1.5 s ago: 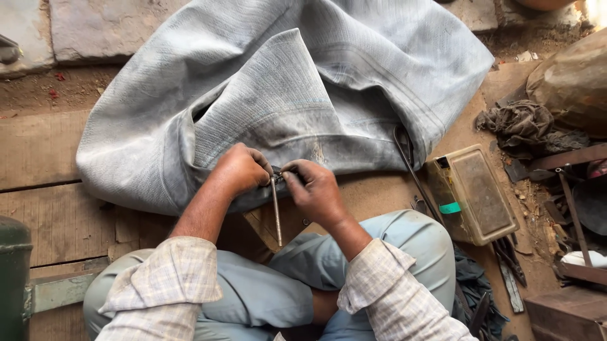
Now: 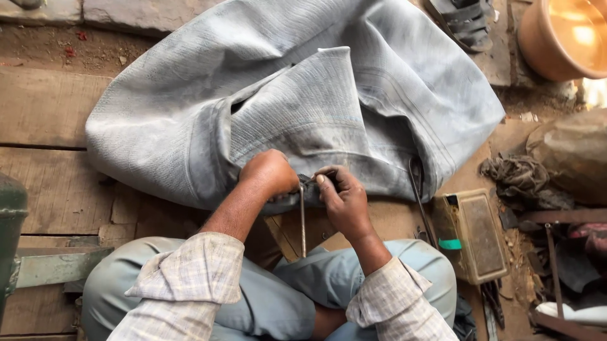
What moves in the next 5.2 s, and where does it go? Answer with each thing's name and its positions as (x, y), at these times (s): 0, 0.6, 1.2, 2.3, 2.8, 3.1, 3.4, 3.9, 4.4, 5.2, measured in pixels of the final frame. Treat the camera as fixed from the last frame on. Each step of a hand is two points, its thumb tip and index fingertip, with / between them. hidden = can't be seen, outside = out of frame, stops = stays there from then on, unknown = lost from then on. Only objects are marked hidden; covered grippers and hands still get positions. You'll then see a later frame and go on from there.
small thin metal pick tool: (312, 179) (309, 181) (310, 185) (313, 184) (315, 183) (326, 184) (323, 188) (316, 191) hidden hidden
long bent metal valve stem: (303, 220) (309, 226) (311, 220) (311, 222) (310, 224) (310, 224) (311, 225) (310, 225) (313, 226) (319, 223)
left hand: (292, 187)/(287, 183) (299, 189)/(289, 186) (300, 190)/(292, 191) (303, 187)/(292, 189) (304, 188)/(291, 189) (303, 188)/(292, 190) (304, 190)/(292, 192) (299, 195)/(291, 194) (297, 192)/(292, 190) (306, 192)/(303, 193)
right hand: (320, 179)/(318, 176) (316, 184)/(315, 179) (317, 189)/(315, 183) (318, 184)/(317, 180) (320, 185)/(318, 179) (325, 186)/(322, 181) (323, 190)/(321, 184) (320, 193)/(319, 187) (318, 194)/(316, 189) (311, 194)/(308, 186)

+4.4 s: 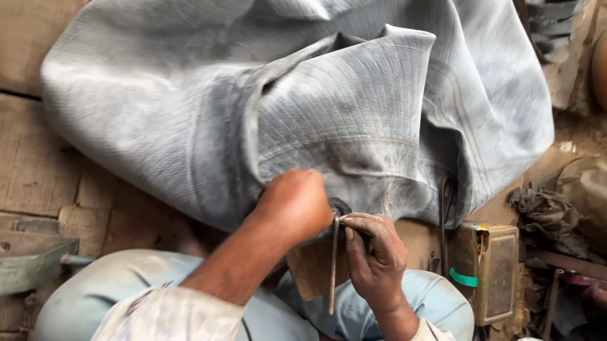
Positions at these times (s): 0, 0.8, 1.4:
long bent metal valve stem: (334, 264) (339, 260) (345, 254)
left hand: (318, 214)/(311, 207) (326, 212)/(321, 209) (339, 203)/(332, 197)

